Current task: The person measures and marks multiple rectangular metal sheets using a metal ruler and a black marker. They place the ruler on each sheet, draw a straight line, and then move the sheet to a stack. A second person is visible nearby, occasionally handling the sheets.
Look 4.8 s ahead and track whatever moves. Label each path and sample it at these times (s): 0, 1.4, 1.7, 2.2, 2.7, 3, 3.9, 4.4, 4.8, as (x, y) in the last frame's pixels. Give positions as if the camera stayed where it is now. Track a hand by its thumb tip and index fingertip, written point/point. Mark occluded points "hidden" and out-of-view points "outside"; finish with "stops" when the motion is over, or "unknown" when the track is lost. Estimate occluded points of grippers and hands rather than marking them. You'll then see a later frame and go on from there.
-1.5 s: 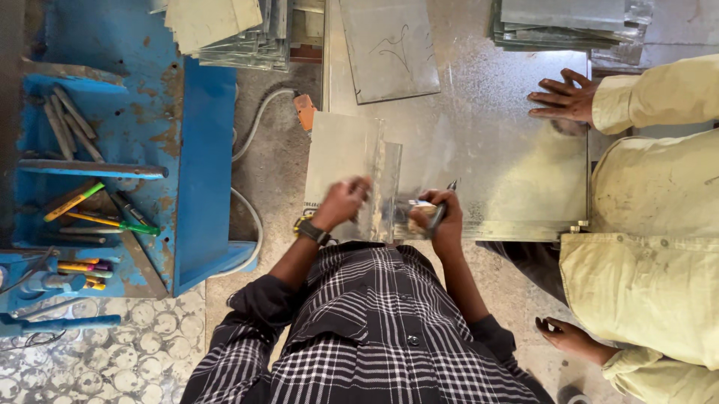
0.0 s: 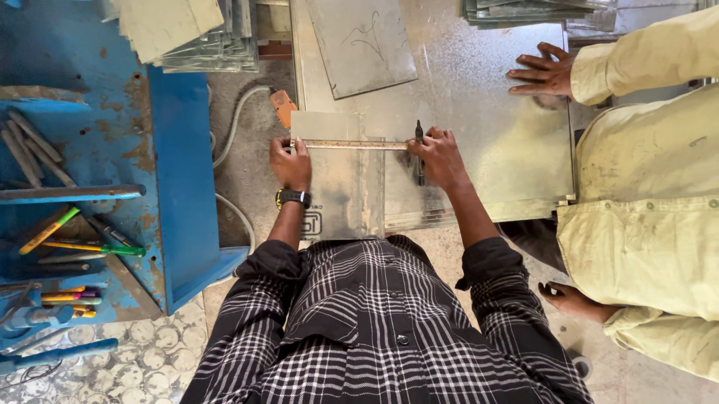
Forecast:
black marker: (419, 151) (432, 232) (430, 232) (428, 228) (418, 197) (416, 210) (416, 211) (414, 211) (411, 209)
tape measure: (359, 145) (368, 230) (369, 231) (367, 229) (357, 188) (357, 194) (356, 193) (354, 195) (350, 191)
metal sheets with printed ISI logo: (338, 175) (338, 175) (338, 175) (338, 175) (348, 136) (348, 138) (346, 139) (338, 141) (338, 141)
left hand: (298, 139)/(290, 142) (310, 226)/(302, 227) (310, 224)/(301, 225) (307, 225)/(307, 222) (298, 179)/(298, 179) (297, 176)/(294, 174) (299, 180)/(289, 178) (379, 226)/(375, 202) (389, 223)/(384, 198)
right hand: (429, 152)/(410, 144) (432, 238)/(423, 229) (431, 236)/(426, 233) (428, 232)/(423, 228) (416, 200)/(408, 191) (416, 213)/(407, 203) stops

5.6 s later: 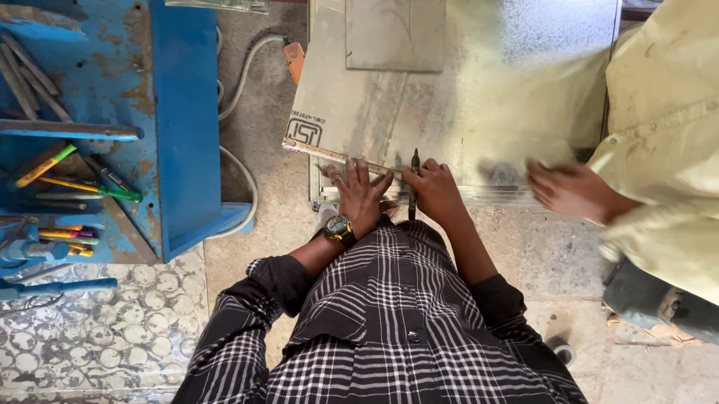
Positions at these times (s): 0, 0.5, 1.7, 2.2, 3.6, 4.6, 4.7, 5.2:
black marker: (413, 184) (417, 192) (467, 212) (465, 226) (469, 185) (463, 185) stops
tape measure: (353, 160) (389, 185) (498, 188) (491, 189) stops
left hand: (392, 205)/(391, 169) (363, 188)/(356, 168) (333, 125)/(347, 127) (344, 117)/(350, 115) (356, 128)/(356, 119) (363, 134)/(362, 126) stops
right hand: (417, 187)/(407, 178) (409, 195)/(408, 195) (467, 195)/(477, 187) (450, 203)/(461, 199) (453, 173)/(461, 162) (446, 173)/(456, 164) stops

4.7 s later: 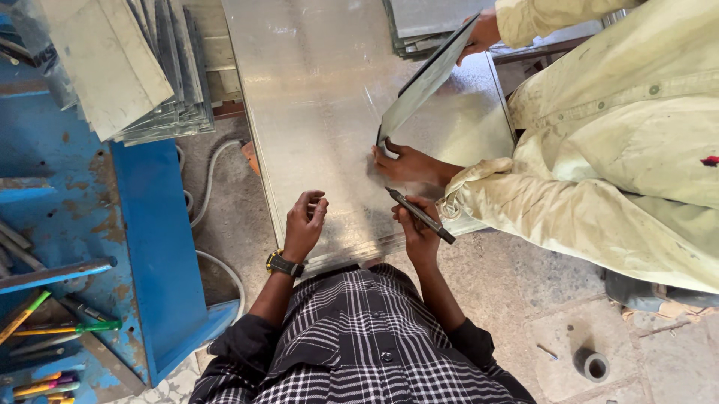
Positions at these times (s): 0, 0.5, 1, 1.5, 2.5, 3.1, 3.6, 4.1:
black marker: (421, 215) (421, 215) (421, 215) (422, 215) (417, 216) (419, 216) (401, 234) (463, 184)
right hand: (402, 210)/(408, 200) (402, 210)/(407, 199) (402, 211)/(408, 199) (402, 212)/(408, 200) (398, 213)/(403, 201) (399, 213)/(405, 202) (383, 227)/(388, 217) (448, 180)/(450, 172)

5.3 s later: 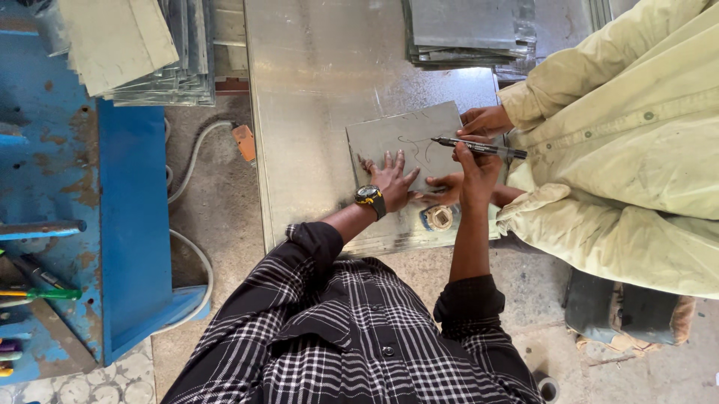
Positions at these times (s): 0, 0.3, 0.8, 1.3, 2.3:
black marker: (480, 147) (490, 164) (457, 214) (423, 212) (389, 172)
left hand: (420, 195)/(418, 167) (423, 186)/(426, 151) (351, 185)/(346, 161) (356, 191)/(354, 166) (335, 188)/(331, 171)
right hand: (460, 145)/(463, 139) (470, 160)/(474, 154) (437, 205)/(449, 196) (405, 205)/(413, 192) (392, 182)/(390, 159)

